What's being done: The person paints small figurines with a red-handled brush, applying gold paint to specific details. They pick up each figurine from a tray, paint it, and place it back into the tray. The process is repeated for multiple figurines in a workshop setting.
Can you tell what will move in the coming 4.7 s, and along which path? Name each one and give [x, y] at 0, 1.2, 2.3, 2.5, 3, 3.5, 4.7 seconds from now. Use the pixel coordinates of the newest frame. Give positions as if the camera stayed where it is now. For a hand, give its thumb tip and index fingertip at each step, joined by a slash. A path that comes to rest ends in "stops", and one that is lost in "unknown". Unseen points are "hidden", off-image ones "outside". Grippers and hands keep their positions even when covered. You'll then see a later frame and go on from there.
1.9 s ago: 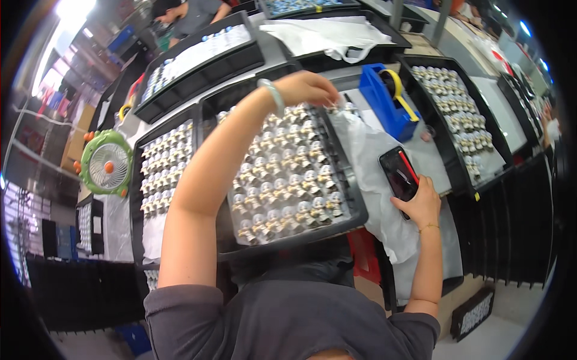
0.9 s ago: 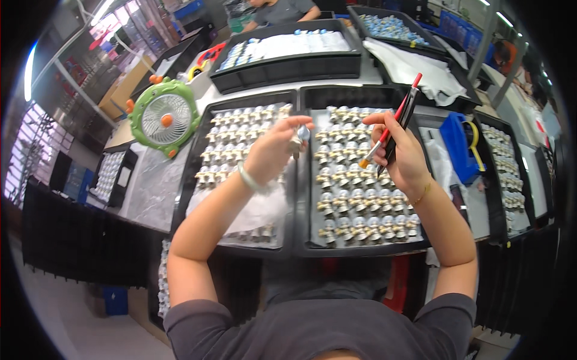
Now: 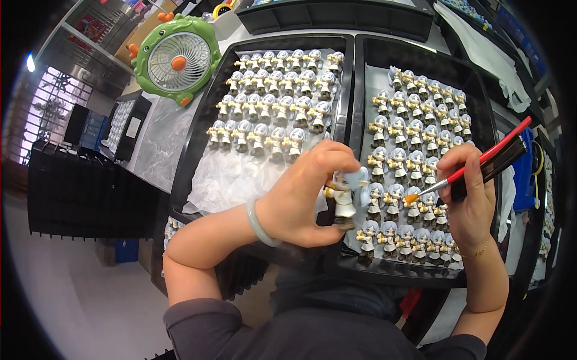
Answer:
red brush bunched with black tools: [469, 167] [465, 166] [507, 134] [498, 141] [481, 143] hidden [480, 179]
blue-haired figurine: [346, 195] [317, 150] hidden hidden [324, 147] stops
blue-haired figurine: [395, 77] [395, 77] [391, 60] [370, 140] [367, 190] [370, 198] [374, 199]
left hand: [340, 218]/[359, 165] [312, 165]/[323, 131] [385, 52]/[391, 36] [358, 155]/[371, 99] [350, 243]/[378, 141] [360, 239]/[387, 159] [363, 229]/[393, 173]
right hand: [478, 151]/[441, 167] [465, 151]/[439, 166] [503, 118]/[483, 128] [496, 125]/[474, 138] [485, 129]/[464, 141] unknown

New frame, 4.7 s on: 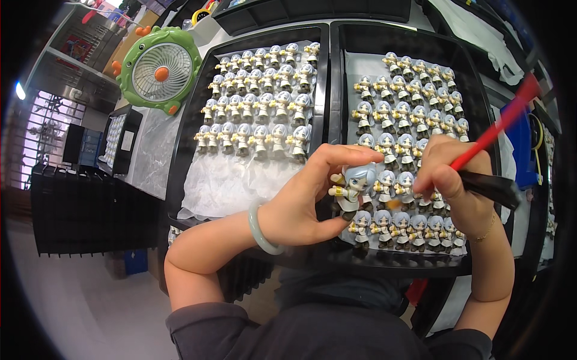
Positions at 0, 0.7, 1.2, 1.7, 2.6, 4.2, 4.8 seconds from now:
red brush bunched with black tools: [469, 157] [460, 144] [426, 128] [425, 147] [392, 159] stops
blue-haired figurine: [354, 189] [349, 194] [348, 195] [344, 192] [351, 202] [354, 209] [355, 208]
left hand: [348, 221]/[370, 160] [348, 222]/[355, 163] [348, 228]/[355, 158] [346, 233]/[363, 155] [353, 218]/[360, 184] [355, 228]/[366, 196] [356, 226]/[367, 195]
right hand: [439, 168]/[427, 186] [458, 124]/[435, 158] [410, 138]/[414, 156] [434, 131]/[427, 136] [396, 204]/[393, 184] [373, 228]/[401, 216] [373, 226]/[402, 217]

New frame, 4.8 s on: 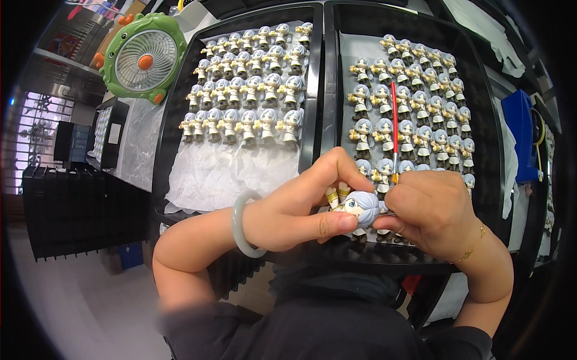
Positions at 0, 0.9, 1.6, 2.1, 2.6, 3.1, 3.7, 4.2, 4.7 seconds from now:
red brush bunched with black tools: [396, 151] [396, 144] [404, 150] [406, 152] [416, 150] [404, 134] [393, 126] [421, 94] [450, 120]
blue-haired figurine: [355, 207] [181, 138] [188, 154] [185, 152] [184, 156] stops
blue-haired figurine: [389, 46] [389, 46] [389, 46] [389, 46] [389, 46] [389, 39] [413, 148] [341, 196] [337, 199]
left hand: [355, 226]/[367, 188] [184, 141]/[180, 136] [186, 173]/[191, 146] [188, 161]/[188, 139] [328, 70]/[337, 55] [374, 35]/[374, 31] [323, 177]/[313, 67] [322, 220]/[336, 148] [330, 216]/[351, 157]
right hand: [374, 223]/[406, 213] [403, 169]/[422, 179] [378, 204]/[407, 204] [378, 210]/[403, 210] [358, 255]/[375, 235] [378, 230]/[379, 211] [393, 157]/[402, 154] [417, 120]/[413, 128] [419, 135]/[410, 135]

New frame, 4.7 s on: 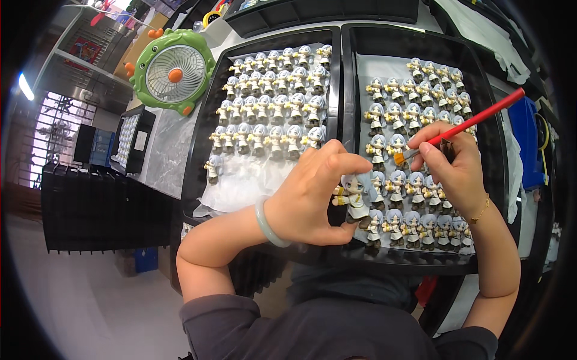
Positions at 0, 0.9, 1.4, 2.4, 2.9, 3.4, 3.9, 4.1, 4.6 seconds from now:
red brush bunched with black tools: [451, 132] [453, 140] [449, 146] [403, 147] [468, 123] [477, 132] [466, 143] [466, 138] [472, 128]
blue-haired figurine: [354, 196] [337, 153] [226, 166] stops
blue-haired figurine: [416, 69] [416, 69] [416, 69] [407, 65] [362, 72] [345, 184] [361, 198] [361, 198] [291, 123]
left hand: [348, 219]/[366, 166] [339, 186]/[337, 135] [229, 180]/[227, 149] [403, 68]/[405, 59] [367, 78]/[370, 43] [337, 231]/[350, 134] [360, 226]/[365, 162] [361, 228]/[367, 165] [299, 162]/[281, 94]
right hand: [424, 147]/[416, 148] [428, 149]/[429, 149] [425, 153]/[427, 155] [399, 188]/[404, 178] [444, 143]/[444, 143] [450, 140]/[450, 145] [446, 146]/[443, 146] [444, 141]/[440, 142] [452, 128]/[446, 128]

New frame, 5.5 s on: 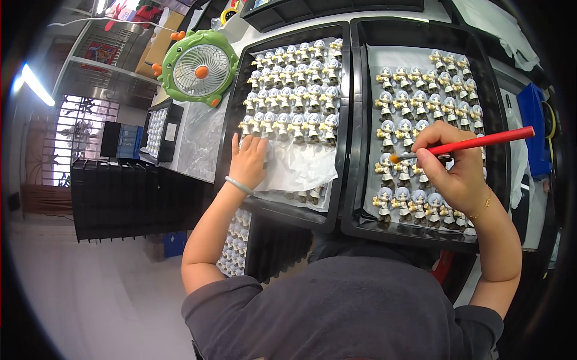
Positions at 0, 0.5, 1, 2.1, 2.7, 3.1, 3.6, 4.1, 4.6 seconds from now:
red brush bunched with black tools: [453, 147] [402, 149] [395, 130] [451, 116] [451, 118] [450, 118] [454, 106] [445, 113] [407, 138]
blue-haired figurine: [436, 60] [436, 60] [428, 56] [341, 170] [361, 169] [359, 169] [269, 102] [275, 151] [273, 150]
left hand: [259, 163]/[265, 142] [303, 123]/[312, 95] [429, 56]/[423, 49] [334, 207]/[335, 134] [359, 192]/[368, 139] [360, 196]/[361, 145] [283, 124]/[261, 87] [275, 167]/[279, 139] [278, 160]/[285, 125]
right hand: [422, 154]/[423, 154] [396, 184]/[400, 181] [400, 167]/[400, 157] [429, 127]/[433, 136] [430, 129]/[434, 137] [428, 130]/[431, 137] [434, 116]/[438, 125] [426, 125]/[431, 132] [404, 167]/[409, 166]

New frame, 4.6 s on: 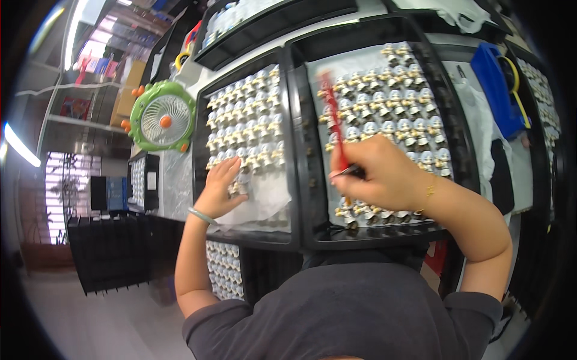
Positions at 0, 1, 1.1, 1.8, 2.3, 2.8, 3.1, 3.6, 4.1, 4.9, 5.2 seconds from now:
red brush bunched with black tools: [340, 148] [360, 123] [381, 120] [384, 107] [382, 111] [380, 110] [377, 115] [367, 133] [327, 160] [383, 119] [381, 117]
blue-haired figurine: [240, 183] hidden hidden [228, 185] stops
blue-haired figurine: [389, 54] [308, 95] [293, 130] [298, 184] [302, 187] [237, 136] [256, 182] [255, 184] hidden hidden [232, 185]
blue-haired figurine: [404, 52] [404, 52] [404, 52] [404, 52] [404, 52] [404, 52] [404, 52] [404, 52] [404, 52] [288, 144] [280, 185]
left hand: [244, 191]/[243, 158] [300, 90]/[315, 68] [285, 156]/[298, 98] [304, 204]/[296, 160] [312, 209]/[300, 164] [257, 158]/[228, 120] [259, 194]/[251, 165] [256, 201]/[253, 169] [385, 65]/[389, 50] [294, 180]/[293, 107] [294, 218]/[275, 154]
right hand: [343, 177]/[348, 175] [353, 163]/[359, 164] [361, 151]/[367, 153] [363, 125]/[374, 135] [363, 126]/[372, 136] [362, 128]/[371, 136] [359, 136]/[367, 141] [349, 160]/[355, 162] [343, 185]/[344, 176] [361, 144]/[367, 147] [364, 139]/[369, 142]

